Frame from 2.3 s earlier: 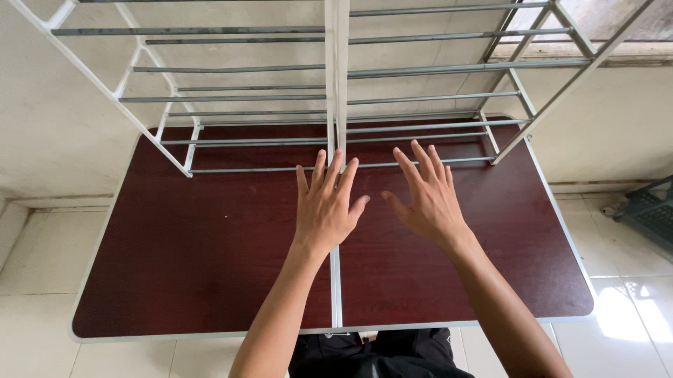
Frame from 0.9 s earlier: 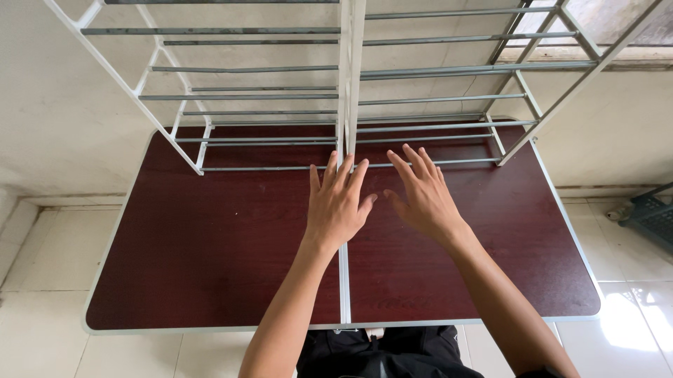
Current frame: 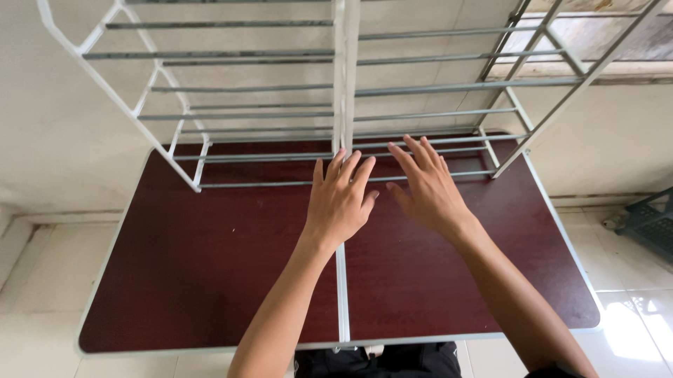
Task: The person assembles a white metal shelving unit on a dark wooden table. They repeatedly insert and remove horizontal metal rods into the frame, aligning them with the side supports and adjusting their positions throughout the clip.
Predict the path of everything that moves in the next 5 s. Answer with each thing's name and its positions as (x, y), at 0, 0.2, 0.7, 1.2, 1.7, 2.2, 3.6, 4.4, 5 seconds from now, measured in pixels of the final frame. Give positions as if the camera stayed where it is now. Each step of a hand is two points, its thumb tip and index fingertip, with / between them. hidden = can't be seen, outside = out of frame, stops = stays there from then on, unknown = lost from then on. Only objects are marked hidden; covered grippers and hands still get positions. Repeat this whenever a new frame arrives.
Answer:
white shoe rack with gray rods: (447, 89) (447, 89) (447, 89) (447, 89) (474, 53) (509, 94) (508, 217) (434, 206) (431, 210)
gray metal rod: hidden hidden outside outside outside outside (508, 193) (449, 268) (440, 279)
gray metal rod: (457, 57) (457, 57) (457, 57) (457, 57) (450, 61) (485, 100) (494, 161) (438, 193) (432, 200)
left hand: (375, 194)/(370, 156) (392, 169)/(390, 130) (399, 74)/(408, 10) (389, 58)/outside (402, 39)/(402, 44) (429, 97)/(425, 89) (436, 184)/(422, 185) (399, 260)/(389, 264) (410, 270)/(399, 262)
right hand: (389, 186)/(392, 143) (402, 157)/(406, 108) (441, 58)/outside (443, 43)/outside (465, 21)/(469, 2) (477, 56)/(475, 45) (504, 182)/(506, 190) (450, 253)/(456, 266) (434, 255)/(445, 268)

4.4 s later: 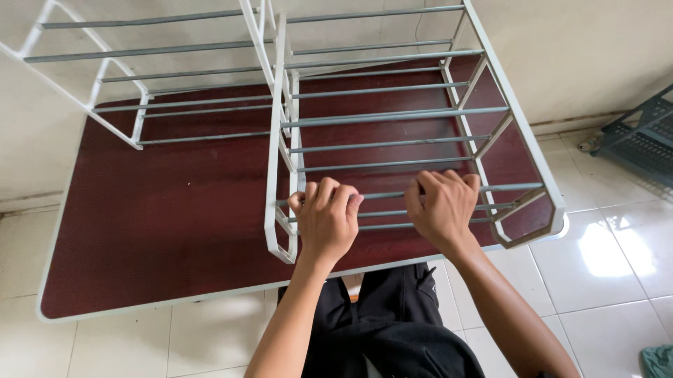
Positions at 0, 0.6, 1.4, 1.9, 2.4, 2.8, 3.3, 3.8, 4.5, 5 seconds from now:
white shoe rack with gray rods: (391, 131) (390, 139) (389, 129) (385, 141) (384, 140) (386, 142) (388, 147) (381, 155) (378, 148) (378, 142)
gray metal rod: (410, 194) (403, 207) (408, 212) (396, 222) (394, 217) (399, 225) (405, 236) (412, 244) (403, 231) (403, 224)
gray metal rod: (394, 117) (390, 127) (394, 134) (399, 154) (397, 155) (396, 154) (388, 158) (381, 165) (376, 154) (383, 145)
left hand: (363, 194)/(354, 200) (376, 204)/(365, 197) (325, 131)/(322, 137) (324, 152)/(317, 160) (320, 156)/(314, 166) (321, 154)/(315, 164) (321, 157)/(318, 166) (375, 159)/(367, 149) (469, 146)/(466, 133) (477, 134)/(471, 128)
right hand: (415, 181)/(422, 194) (400, 185)/(411, 198) (402, 123)/(401, 113) (362, 135)/(367, 132) (344, 143)/(354, 144) (342, 142)/(351, 142) (446, 113)/(446, 103) (499, 119)/(490, 92) (500, 129)/(495, 113) (499, 122)/(492, 106)

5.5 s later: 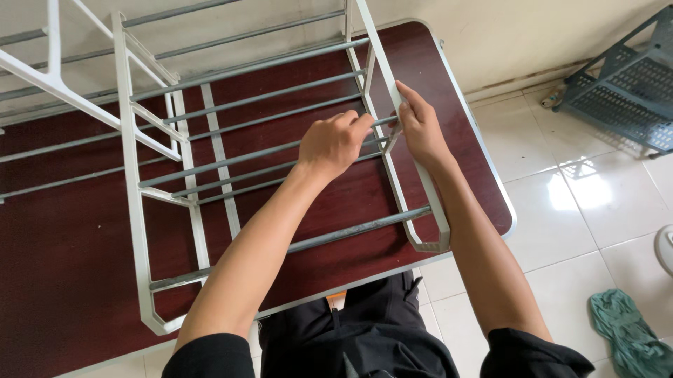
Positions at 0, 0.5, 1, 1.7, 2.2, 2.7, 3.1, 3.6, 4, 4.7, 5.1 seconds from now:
gray metal rod: (294, 247) (284, 243) (279, 240) (287, 240) (286, 246) (284, 245) (284, 242) (285, 242) (286, 241) (290, 240) (294, 237)
gray metal rod: (271, 151) (258, 146) (261, 142) (263, 143) stops
left hand: (371, 129)/(367, 123) (385, 167)/(378, 150) (392, 202)/(391, 200) (407, 208)/(392, 211) (399, 210)/(401, 203) (408, 211)/(398, 211) (400, 204)/(396, 202) (403, 208)/(391, 210) (405, 204)/(394, 207) (406, 206)/(397, 208) (416, 202)/(400, 197)
right hand: (402, 104)/(395, 84) (413, 160)/(404, 139) (422, 190)/(416, 165) (428, 188)/(421, 162) (425, 193)/(418, 168) (426, 191)/(418, 166) (428, 190)/(423, 164) (432, 189)/(425, 164) (433, 188)/(426, 164) (439, 185)/(429, 163) (442, 188)/(430, 165)

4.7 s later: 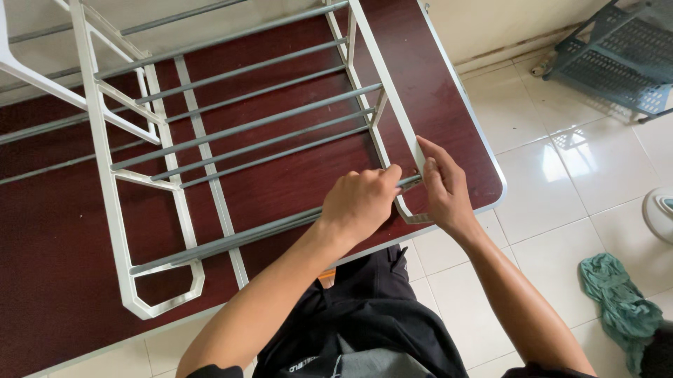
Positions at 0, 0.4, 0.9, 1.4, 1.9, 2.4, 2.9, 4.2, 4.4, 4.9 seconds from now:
white shoe rack with gray rods: (250, 122) (251, 123) (242, 121) (249, 125) (257, 130) (256, 132) (264, 134) (260, 132) stops
gray metal rod: (279, 224) (281, 219) (259, 240) (259, 240) (263, 232) (266, 231) (277, 232) (276, 231) (281, 226) (272, 235)
left hand: (397, 183)/(387, 186) (407, 179)/(390, 174) (366, 188)/(345, 173) (150, 212)/(144, 198) (123, 228)/(113, 204) (120, 237)/(112, 211) (133, 241)/(118, 213) (130, 238)/(119, 210) stops
right hand: (429, 160)/(419, 138) (432, 163)/(420, 140) (393, 179)/(372, 154) (188, 252)/(167, 229) (156, 270)/(151, 252) (163, 266)/(162, 259) (166, 265)/(175, 260) (179, 261)/(175, 261) (191, 258)/(183, 259) (171, 278)/(172, 257)

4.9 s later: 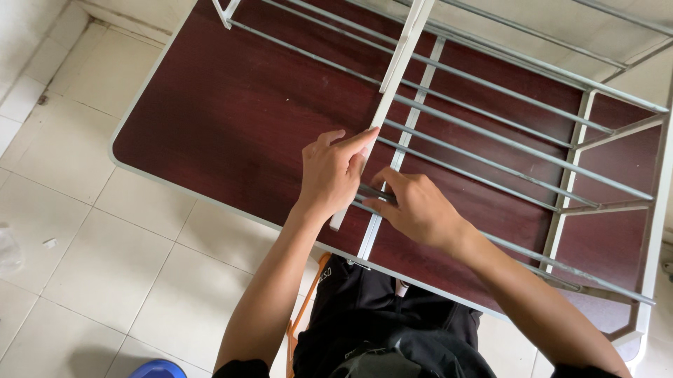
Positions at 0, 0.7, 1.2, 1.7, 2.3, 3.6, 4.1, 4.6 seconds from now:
white shoe rack with gray rods: (505, 150) (505, 146) (507, 147) (503, 132) stops
gray metal rod: (502, 243) (505, 236) (534, 235) outside outside (637, 237) (638, 238) (643, 240)
left hand: (364, 152)/(377, 129) (366, 150)/(378, 126) (366, 147)/(376, 127) (488, 170)/(503, 167) (656, 132)/outside outside stops
right hand: (372, 206)/(381, 191) (382, 194)/(390, 195) (414, 183)/(412, 180) (515, 188)/(511, 182) outside (633, 246)/(641, 238) (632, 247)/(648, 241) (640, 252)/(647, 245)

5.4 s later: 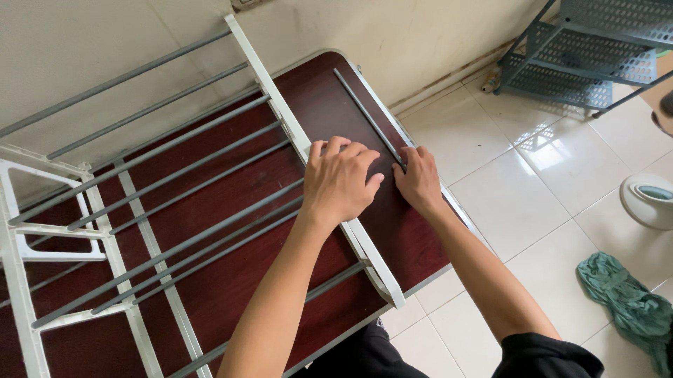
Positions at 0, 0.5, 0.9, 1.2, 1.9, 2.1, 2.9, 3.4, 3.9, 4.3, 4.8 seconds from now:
gray metal rod: (395, 154) (376, 143) stops
gray metal rod: (181, 248) (181, 248) (180, 235) (185, 235) (185, 236) (186, 236) (188, 236) (188, 236) stops
left hand: (380, 176)/(373, 156) (316, 158)/(317, 140) (289, 173)/(285, 170) (287, 175)/(285, 173) (303, 177)/(287, 176) (288, 177)/(288, 173) (299, 180)/(289, 180) (288, 177)/(287, 181) (302, 178)/(287, 188) (303, 177)/(282, 176) (269, 204)/(254, 178)
right hand: (397, 165)/(403, 151) (350, 148)/(343, 135) (321, 184)/(309, 129) (326, 180)/(312, 129) (326, 179)/(314, 126) (322, 174)/(306, 124) (323, 176)/(312, 129) (322, 173)/(312, 128) (321, 174)/(312, 128) (320, 174)/(312, 126) (292, 193)/(275, 141)

